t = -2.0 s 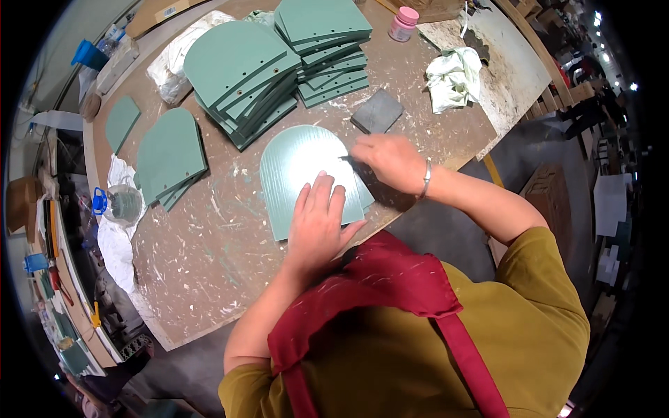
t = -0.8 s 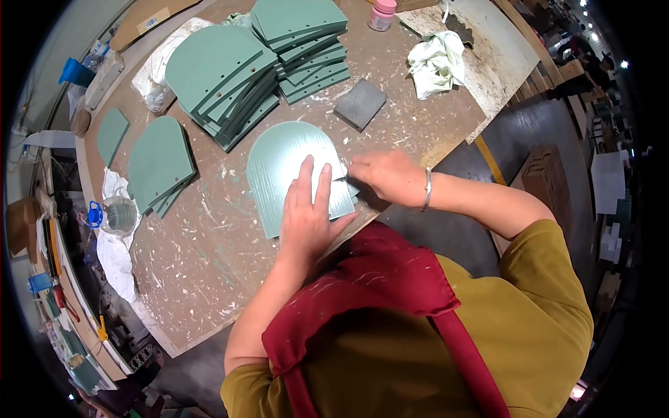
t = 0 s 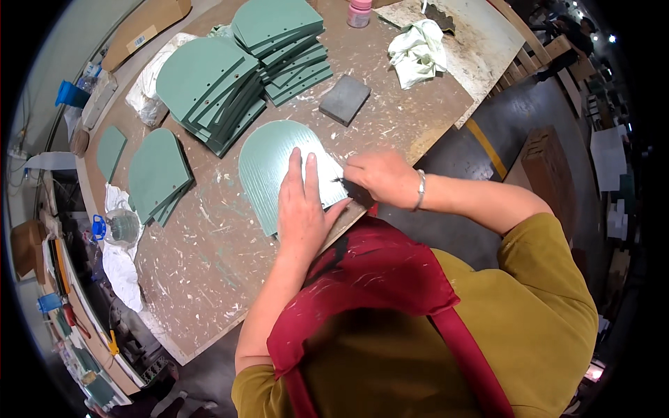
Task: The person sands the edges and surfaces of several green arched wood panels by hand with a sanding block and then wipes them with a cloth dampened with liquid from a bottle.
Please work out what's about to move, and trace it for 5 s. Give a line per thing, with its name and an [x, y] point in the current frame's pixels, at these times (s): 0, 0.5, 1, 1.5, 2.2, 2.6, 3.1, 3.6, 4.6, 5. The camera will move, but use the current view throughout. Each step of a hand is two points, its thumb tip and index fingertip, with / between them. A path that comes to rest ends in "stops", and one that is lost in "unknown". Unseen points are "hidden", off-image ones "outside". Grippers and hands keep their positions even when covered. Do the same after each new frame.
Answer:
small dark utility knife: [344, 181] [350, 196] [355, 205] [379, 137] [375, 151] [372, 160] [366, 147] [287, 117] [280, 130] [276, 136]
left hand: [344, 203]/[308, 154] [344, 203]/[311, 156] [347, 206]/[310, 155] [347, 203]/[346, 179] [330, 210]/[302, 162] [336, 198]/[324, 162] [345, 209]/[339, 167] [295, 204]/[266, 164] [324, 204]/[283, 162] [306, 205]/[283, 175]
right hand: [362, 181]/[353, 178] [364, 197]/[359, 193] [373, 206]/[367, 202] [379, 142]/[379, 135] [373, 208]/[367, 204] [374, 162]/[372, 155] [368, 155]/[366, 153] [308, 130]/[302, 118] [353, 245]/[354, 238] [278, 138]/[284, 144]

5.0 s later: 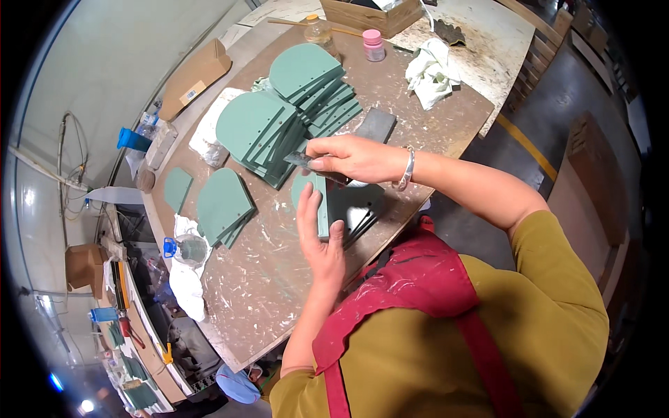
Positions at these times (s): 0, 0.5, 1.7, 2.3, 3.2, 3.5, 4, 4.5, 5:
small dark utility knife: [311, 166] [309, 170] [313, 180] [322, 173] [427, 138] [448, 147] [426, 119] stops
gray sanding block: [375, 126] [375, 126] [375, 126] [375, 126] [375, 126] [375, 126] [375, 126] [372, 133] [342, 161]
green arched wood panel: [319, 194] [324, 206] [329, 194] [318, 209] [284, 65] [291, 78] [298, 68] stops
left hand: [341, 217]/[320, 195] [343, 247]/[326, 252] [350, 220]/[331, 226] [289, 199]/[302, 194] [248, 65]/[255, 67] [262, 73]/[257, 77] [316, 153]/[312, 143] [362, 200]/[345, 176] [334, 182]/[311, 167]
right hand: [312, 167]/[319, 171] [313, 170]/[325, 173] [325, 185]/[334, 178] [337, 177]/[329, 169] [425, 138]/[425, 140] [448, 146]/[445, 145] [428, 119]/[425, 118] [396, 133]/[364, 122] [360, 176]/[345, 150]

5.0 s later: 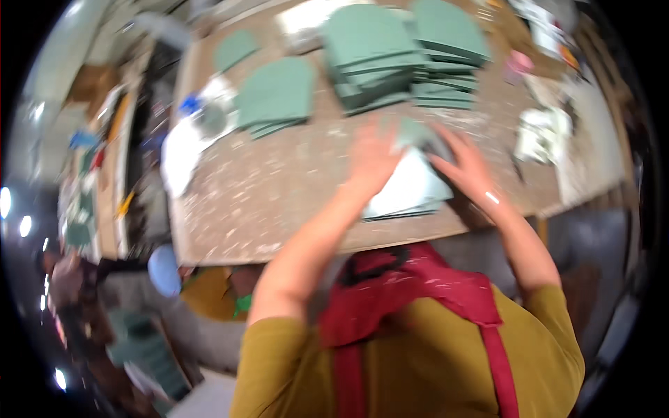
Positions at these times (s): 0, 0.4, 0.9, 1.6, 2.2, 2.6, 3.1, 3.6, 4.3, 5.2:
gray sanding block: [437, 145] [434, 140] [414, 114] [368, 164] [390, 109] [472, 136] [396, 215] [483, 203] [488, 198] [492, 163]
green arched wood panel: [403, 176] [403, 176] [403, 176] [403, 176] [403, 176] [403, 176] [403, 176] [405, 171] [411, 164] [388, 153]
left hand: [403, 151]/[392, 122] [397, 148]/[388, 118] [439, 211]/[439, 174] [451, 198]/[452, 174] [457, 188]/[456, 157] [402, 127]/[402, 116] [408, 135]/[399, 115] [409, 121]/[396, 117] [400, 133]/[394, 103] [370, 163]/[363, 142]
right hand: [436, 169]/[439, 135] [429, 161]/[436, 128] [409, 129]/[412, 103] [389, 181]/[365, 162] [395, 114]/[383, 93] [472, 142]/[468, 116] [405, 236]/[389, 207] [480, 201]/[483, 180] [494, 194]/[485, 184] [490, 173]/[482, 131]

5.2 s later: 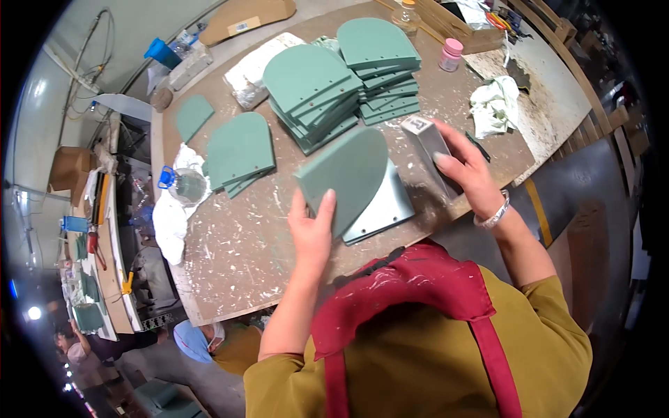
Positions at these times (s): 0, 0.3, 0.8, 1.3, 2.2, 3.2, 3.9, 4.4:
gray sanding block: [432, 156] [316, 197] [386, 133] [379, 162] [385, 125] [380, 130] [404, 194] [416, 174]
green arched wood panel: [344, 179] [344, 208] [347, 188] [344, 201] [346, 175] [344, 180] [332, 187] [365, 232]
left hand: [331, 192]/[321, 175] [331, 208]/[313, 190] [323, 208]/[308, 191] [310, 197]/[311, 189] [320, 206]/[309, 189] [327, 190]/[313, 176] [301, 182]/[300, 167] [331, 226]/[331, 210]
right hand: [435, 164]/[420, 128] [338, 209]/[323, 157] [378, 151]/[381, 122] [376, 158]/[375, 141] [381, 131]/[381, 110] [369, 148]/[375, 110] [402, 205]/[393, 161] [413, 191]/[406, 156]

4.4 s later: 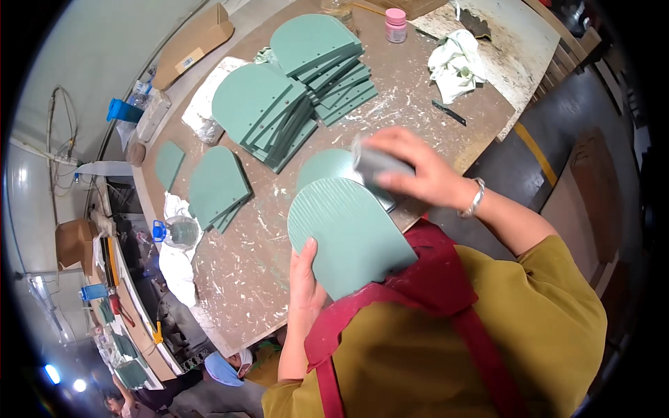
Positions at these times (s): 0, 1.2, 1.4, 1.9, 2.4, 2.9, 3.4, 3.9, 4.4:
gray sanding block: [380, 167] [392, 115] [392, 139] [410, 170] [347, 159] [373, 178] [351, 129] [308, 161] [317, 227]
green arched wood panel: [348, 236] [265, 196] [257, 175] [246, 99] [240, 106] stops
left hand: [314, 239]/[313, 222] [240, 216]/[232, 197] [222, 192]/[217, 174] [213, 114]/[195, 110] [324, 169]/[306, 150] [321, 166]/[307, 151] [385, 206]/[368, 174] [395, 207]/[385, 178] [396, 207]/[385, 180]
right hand: [382, 186]/[366, 151] [389, 132]/[382, 94] [394, 160]/[387, 119] [409, 185]/[403, 153] [357, 180]/[347, 149] [369, 188]/[362, 155] [346, 140]/[348, 118] [313, 181]/[300, 161] [327, 227]/[315, 218]

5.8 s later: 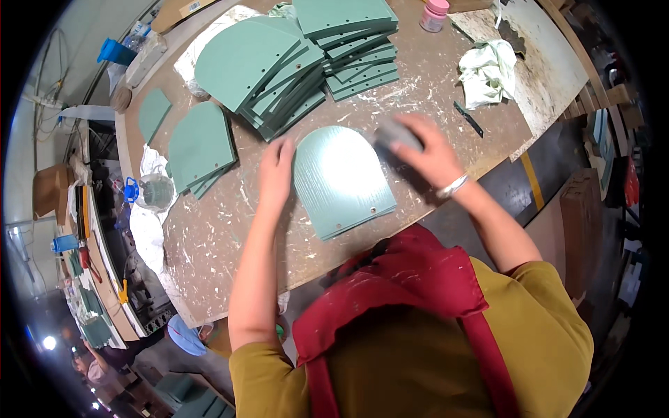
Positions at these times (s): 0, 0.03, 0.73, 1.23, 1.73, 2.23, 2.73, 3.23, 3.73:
gray sanding block: [398, 137] [407, 129] [377, 172] [397, 145] [398, 179] [399, 174] [329, 126] [308, 175] [315, 140]
green arched wood panel: [342, 179] [342, 179] [330, 174] [345, 194] [346, 186] [345, 179] stops
left hand: [297, 144]/[289, 138] [298, 154]/[286, 145] [308, 213]/[299, 226] [355, 241]/[357, 224] [354, 184]/[348, 151] [350, 173]/[344, 142] [381, 224]/[384, 195] [383, 220]/[386, 194] [400, 227]/[398, 186]
right hand: [395, 149]/[396, 118] [401, 146]/[402, 115] [372, 169]/[368, 142] [401, 132]/[388, 122] [399, 202]/[393, 168] [397, 202]/[390, 175] [332, 151]/[331, 127] [320, 186]/[303, 161] [322, 176]/[306, 157]

